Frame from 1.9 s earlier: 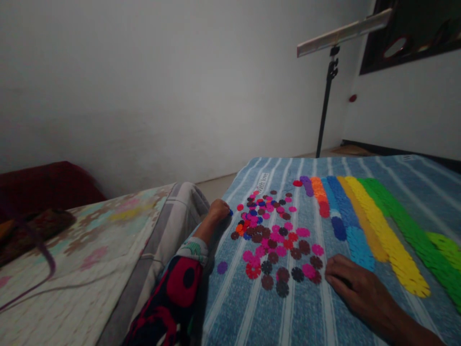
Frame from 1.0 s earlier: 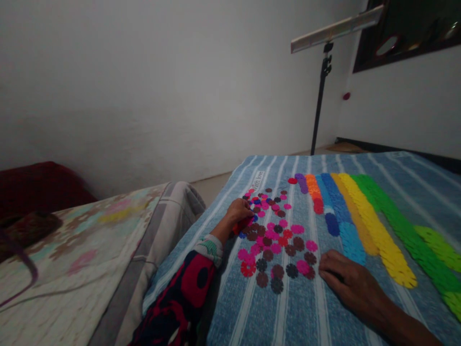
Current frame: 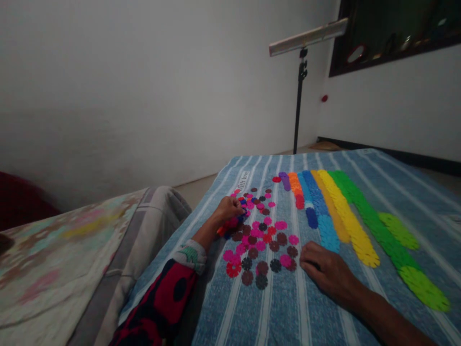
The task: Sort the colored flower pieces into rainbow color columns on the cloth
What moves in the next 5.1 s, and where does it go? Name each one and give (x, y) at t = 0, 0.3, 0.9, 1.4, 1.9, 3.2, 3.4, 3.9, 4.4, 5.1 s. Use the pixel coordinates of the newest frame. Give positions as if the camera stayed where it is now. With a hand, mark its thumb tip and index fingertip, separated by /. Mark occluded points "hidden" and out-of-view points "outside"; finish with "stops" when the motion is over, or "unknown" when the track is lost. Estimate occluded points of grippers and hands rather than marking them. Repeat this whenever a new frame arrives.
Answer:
dark blue flower piece: (244, 211) (291, 219) (311, 220) (314, 227) stops
dark blue flower piece: hidden hidden hidden hidden hidden (227, 236) (227, 233) (230, 217) (233, 214) (230, 208)
left hand: (246, 213)/(239, 212) (290, 222)/(284, 219) (308, 224)/(309, 220) (309, 226)/(311, 225) (237, 215)/(239, 216) (229, 245)/(228, 241) (228, 237)/(224, 236) (227, 220)/(230, 217) (230, 221)/(232, 219) (235, 210)/(228, 210)

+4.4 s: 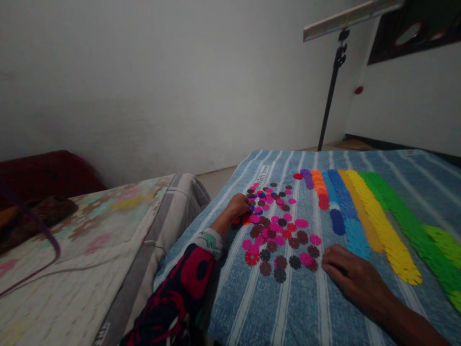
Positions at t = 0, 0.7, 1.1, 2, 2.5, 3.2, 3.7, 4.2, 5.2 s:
dark blue flower piece: (251, 205) (250, 198) (317, 219) (301, 213) (335, 229) (339, 231) stops
left hand: (248, 210)/(250, 209) (254, 200)/(248, 200) (311, 221)/(309, 218) (300, 217)/(301, 216) (323, 229)/(326, 233) (310, 222)/(311, 224) (237, 216)/(237, 217) (238, 225)/(238, 220) (241, 221)/(237, 221)

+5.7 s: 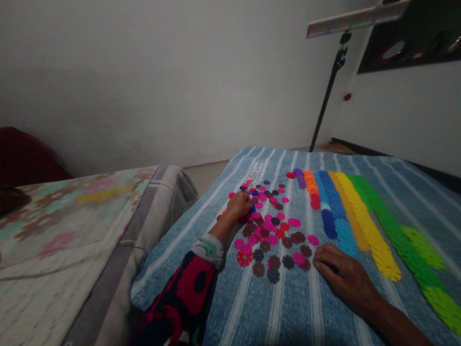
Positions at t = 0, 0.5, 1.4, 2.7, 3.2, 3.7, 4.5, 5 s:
dark blue flower piece: (253, 209) (253, 210) (274, 205) (331, 238) stops
left hand: (248, 206)/(249, 207) (252, 209)/(252, 210) (272, 205)/(268, 206) (305, 225)/(310, 228) (238, 196)/(239, 193) (239, 197)/(241, 196) (242, 192)/(242, 194) (247, 196)/(248, 196)

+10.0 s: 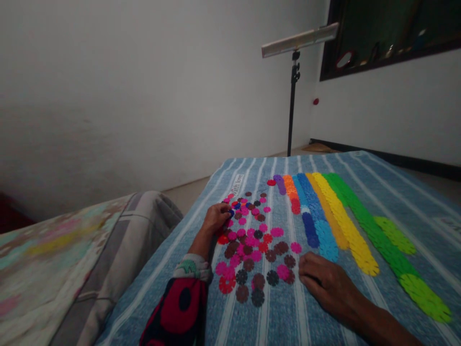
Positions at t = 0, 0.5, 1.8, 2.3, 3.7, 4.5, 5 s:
dark blue flower piece: (231, 212) (232, 212) (233, 210) (230, 210) (230, 207) (313, 238) (315, 246)
left hand: (230, 214)/(232, 211) (229, 215)/(235, 209) (231, 211)/(232, 206) (232, 215)/(231, 207) (234, 207)/(230, 206) (310, 239)/(316, 236) (308, 247)/(310, 245)

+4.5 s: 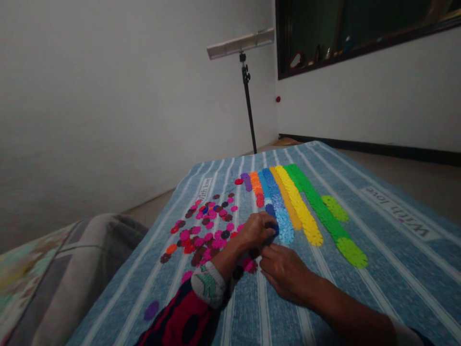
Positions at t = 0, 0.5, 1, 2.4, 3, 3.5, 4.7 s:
dark blue flower piece: (205, 210) (205, 210) hidden (203, 217) (203, 217) (204, 216) (276, 233)
left hand: (272, 232)/(278, 228) (272, 240)/(274, 237) (207, 217)/(214, 213) (199, 221)/(203, 219) (185, 221)/(187, 222) (204, 218)/(206, 221) (274, 238)/(275, 232)
right hand: (264, 268)/(265, 274) (267, 270)/(267, 279) (268, 272)/(268, 285) (268, 271)/(267, 282) (267, 271)/(266, 282) (267, 271)/(268, 283) (265, 270)/(265, 277)

